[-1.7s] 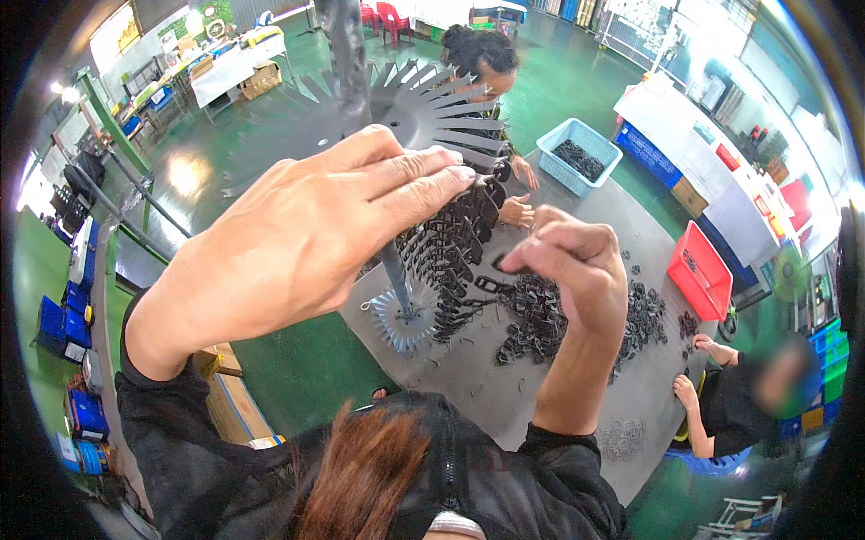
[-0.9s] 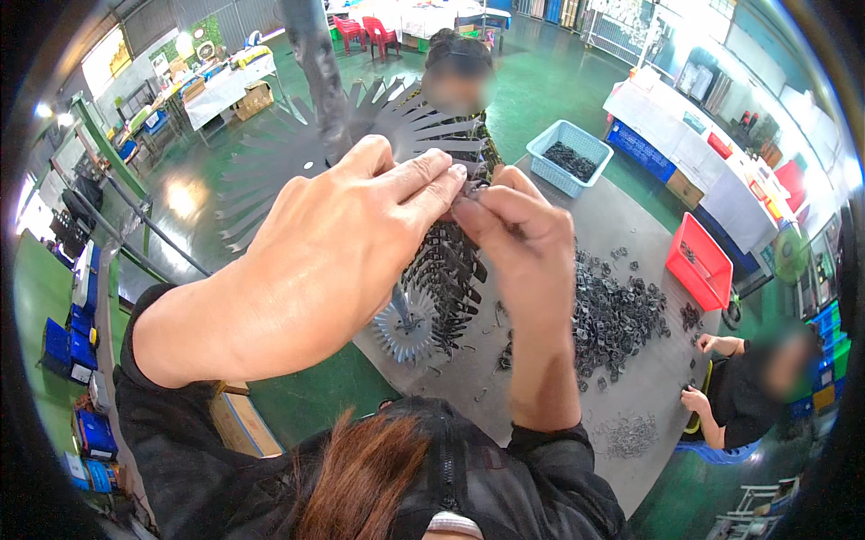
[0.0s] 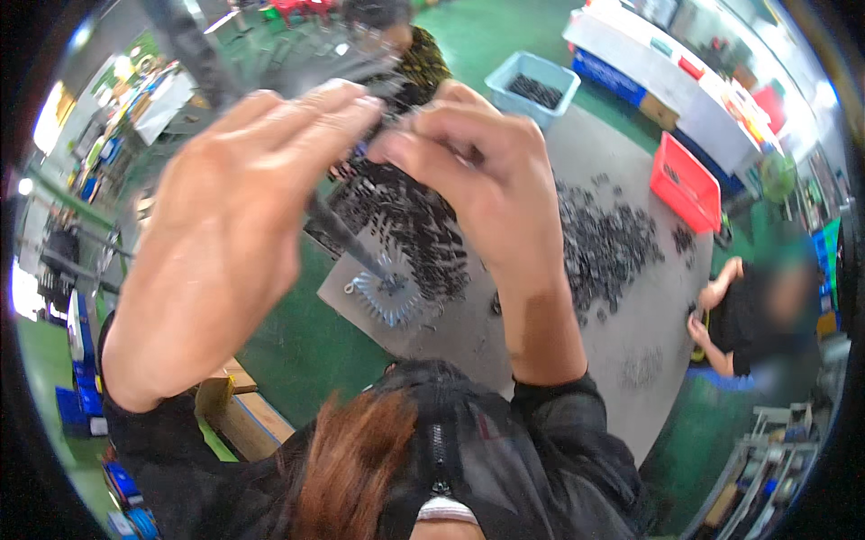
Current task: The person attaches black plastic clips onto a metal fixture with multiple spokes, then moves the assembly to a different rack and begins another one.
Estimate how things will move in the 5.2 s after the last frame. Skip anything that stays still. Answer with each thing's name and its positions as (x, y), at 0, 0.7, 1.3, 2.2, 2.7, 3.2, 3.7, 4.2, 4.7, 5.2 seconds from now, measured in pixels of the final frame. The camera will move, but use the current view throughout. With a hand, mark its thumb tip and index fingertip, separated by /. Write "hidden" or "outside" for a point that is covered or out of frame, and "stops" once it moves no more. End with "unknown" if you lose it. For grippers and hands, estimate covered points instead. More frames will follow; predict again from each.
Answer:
gray metal rack with spoked discs: (324, 219) (319, 198) (304, 220) (298, 211) (307, 206) (305, 212) (313, 206) (280, 212) (293, 216) (329, 225)
strung bunch of black clips: (439, 236) (548, 180) hidden hidden hidden hidden hidden hidden hidden hidden
strung bunch of black clips: hidden hidden (401, 202) (421, 211) (471, 213) (434, 204) (469, 209) (541, 171) (552, 216) hidden
left hand: (271, 165)/(364, 87) (252, 159)/(317, 88) (281, 172)/(354, 88) (296, 187)/(379, 87) (285, 173)/(371, 94) (308, 179)/(393, 88) (263, 141)/(349, 78) (244, 172)/(313, 86) (294, 152)/(367, 77) (307, 172)/(402, 91)
right hand: (393, 133)/(398, 123) (573, 120)/(575, 113) (360, 137)/(365, 130) (386, 137)/(383, 123) (457, 134)/(452, 128) (397, 129)/(407, 127) (516, 125)/(495, 135) (575, 105)/(590, 110) (558, 168)/(568, 168) (431, 157)/(438, 141)

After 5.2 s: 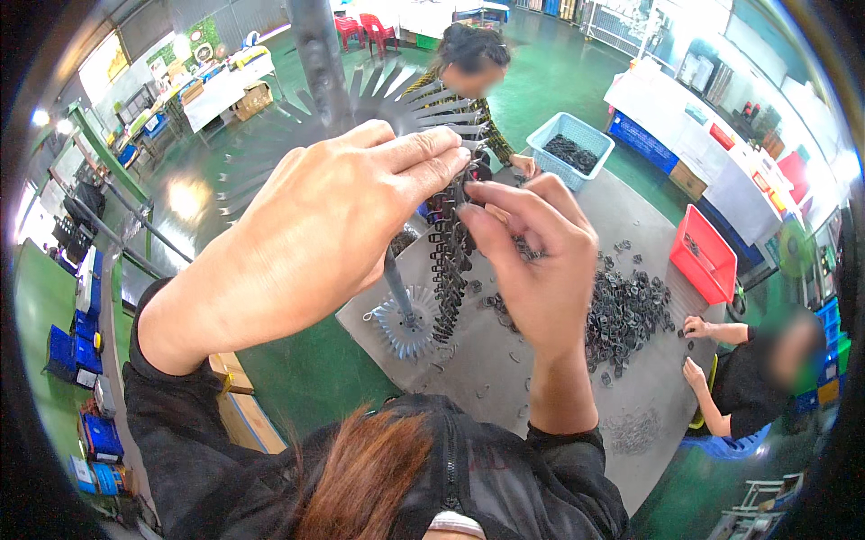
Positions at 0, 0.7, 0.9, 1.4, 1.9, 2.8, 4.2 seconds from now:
gray metal rack with spoked discs: (384, 250) (347, 241) (342, 235) (345, 238) (347, 229) (361, 223) (364, 238)
strung bunch of black clips: (459, 250) (468, 271) (451, 281) (487, 292) (452, 281) (590, 245) hidden
left hand: (372, 201)/(461, 150) (329, 210)/(424, 150) (338, 214)/(426, 143) (334, 188)/(404, 132) (340, 187)/(415, 128) (306, 191)/(382, 145) (352, 196)/(436, 130)
right hand: (474, 208)/(482, 195) (458, 192)/(456, 180) (425, 182)/(432, 176) (515, 234)/(509, 246) (415, 172)/(420, 173) (623, 195)/(633, 195) (442, 178)/(441, 164)

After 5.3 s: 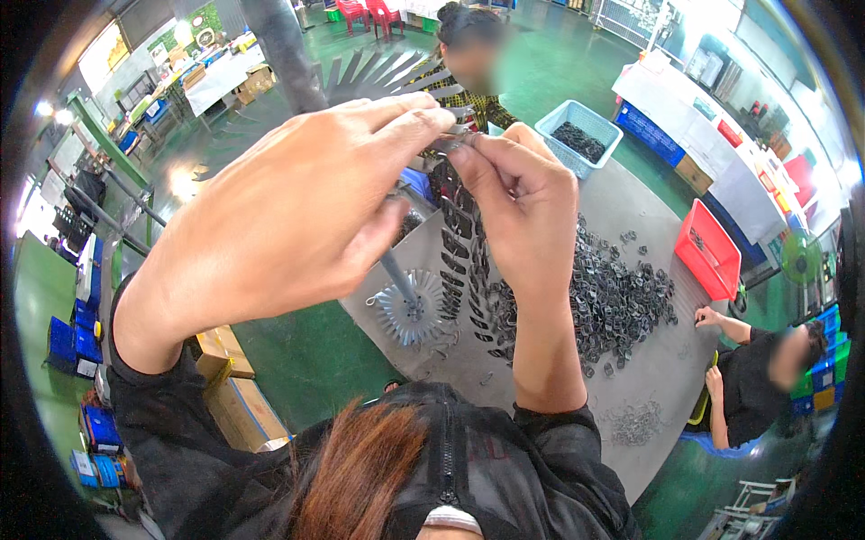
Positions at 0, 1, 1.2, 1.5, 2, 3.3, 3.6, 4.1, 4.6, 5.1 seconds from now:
gray metal rack with spoked discs: (372, 236) (371, 213) (353, 222) (359, 230) (408, 262) (330, 198) (233, 241) (174, 261) (167, 292) (171, 316)
strung bunch of black clips: (481, 283) (630, 244) hidden hidden hidden hidden hidden hidden hidden hidden
single string of black clips: (450, 256) (450, 256) (450, 256) (443, 256) (477, 254) hidden hidden hidden hidden hidden
left hand: (366, 186)/(450, 120) (303, 151)/(386, 105) (324, 167)/(401, 114) (344, 165)/(409, 110) (397, 173)/(483, 128) (339, 207)/(345, 158) (221, 207)/(218, 152) (140, 252)/(141, 200) (141, 302)/(142, 265) (146, 338)/(147, 306)
right hand: (458, 153)/(463, 148) (667, 189)/(682, 186) (590, 169)/(603, 155) (415, 158)/(422, 148) (513, 180)/(498, 186) (328, 244)/(328, 205) (248, 256)/(244, 219) (196, 279)/(194, 252) (190, 309)/(189, 289) (197, 326)/(190, 309)

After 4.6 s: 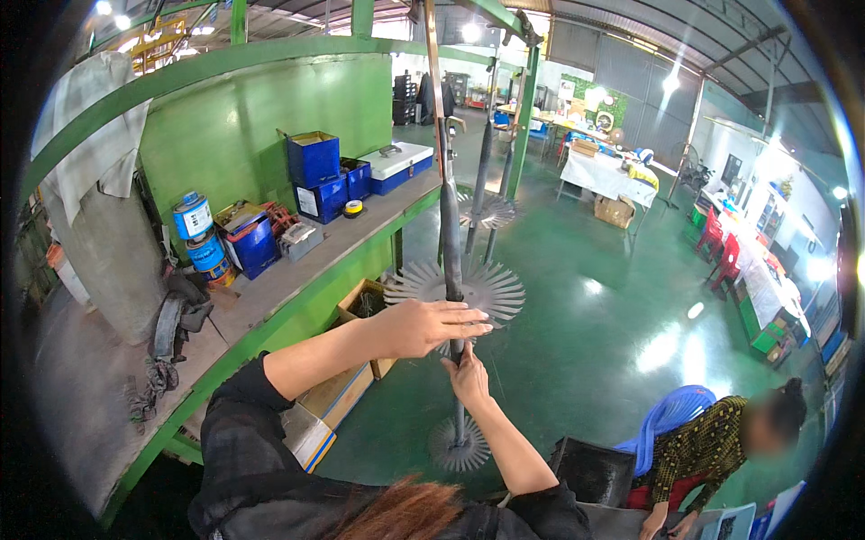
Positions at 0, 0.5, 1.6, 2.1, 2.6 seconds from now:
gray metal rack with spoked discs: (457, 344) (424, 341) hidden hidden hidden
left hand: (438, 336)/(486, 328) (388, 333)/(430, 329) outside outside outside
right hand: (442, 361)/(463, 347) (422, 361)/(436, 344) outside unknown

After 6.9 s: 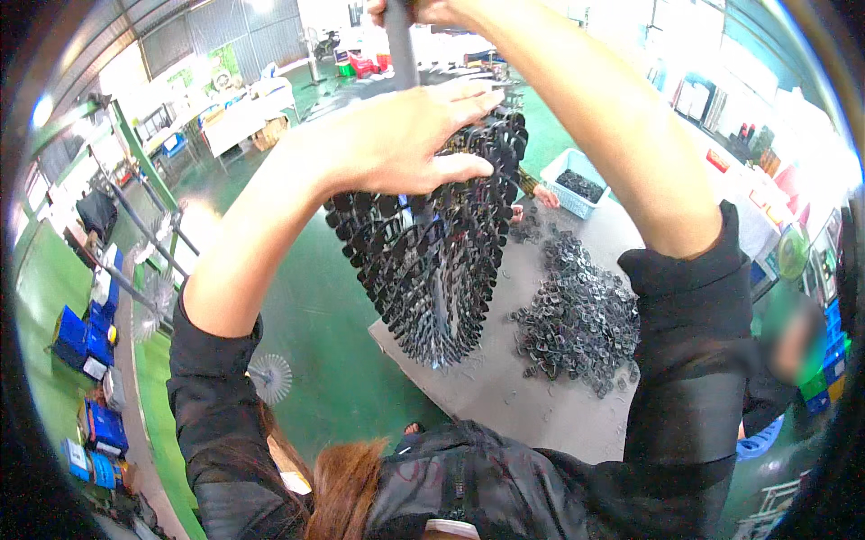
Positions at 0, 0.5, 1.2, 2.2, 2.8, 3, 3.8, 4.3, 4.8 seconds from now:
gray metal rack with spoked discs: (422, 223) (432, 204) (464, 190) (469, 185) (481, 180) (479, 178) (483, 183) (477, 183) (481, 175)
strung bunch of black clips: hidden hidden (516, 223) (539, 239) (551, 213) (557, 229) (551, 196) (548, 225) (546, 231)
left hand: (476, 165)/(491, 94) (454, 166)/(482, 100) (464, 174)/(521, 128) (477, 160)/(528, 107) (489, 141)/(528, 104) (473, 142)/(518, 108) (474, 141)/(538, 114) (453, 123)/(524, 104) (489, 144)/(540, 109)
right hand: outside (545, 144)/(551, 130) (505, 154)/(507, 150) (529, 134)/(530, 124) (565, 161)/(553, 169) (568, 159)/(558, 162) (542, 145)/(534, 147) (570, 167)/(562, 179) (537, 138)/(548, 142)

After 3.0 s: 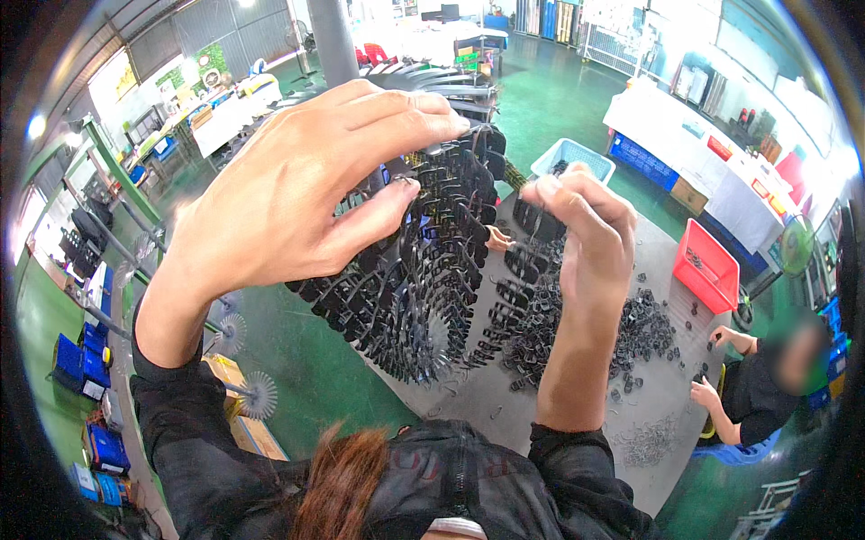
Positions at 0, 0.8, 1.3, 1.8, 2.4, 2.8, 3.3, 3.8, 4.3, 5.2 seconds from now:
gray metal rack with spoked discs: (395, 236) (399, 244) (392, 243) (393, 235) (398, 252) (408, 249) (415, 239) (420, 232) (424, 202) (386, 256)
strung bunch of black clips: (516, 283) (504, 249) (506, 278) (498, 292) (512, 262) (557, 290) (631, 272) (675, 244) (642, 295) hidden
left hand: (387, 183)/(450, 125) (388, 182)/(481, 132) (359, 158)/(460, 117) (407, 185)/(482, 126) (374, 166)/(508, 124) (359, 136)/(432, 105) unknown
right hand: (535, 186)/(523, 190) (491, 175)/(482, 177) (539, 197)/(529, 212) (488, 162)/(506, 164) (502, 157)/(505, 168) (618, 209)/(606, 221) (673, 218)/(672, 223) (721, 178)/(721, 176) (671, 227)/(676, 230) (473, 185)/(461, 180)

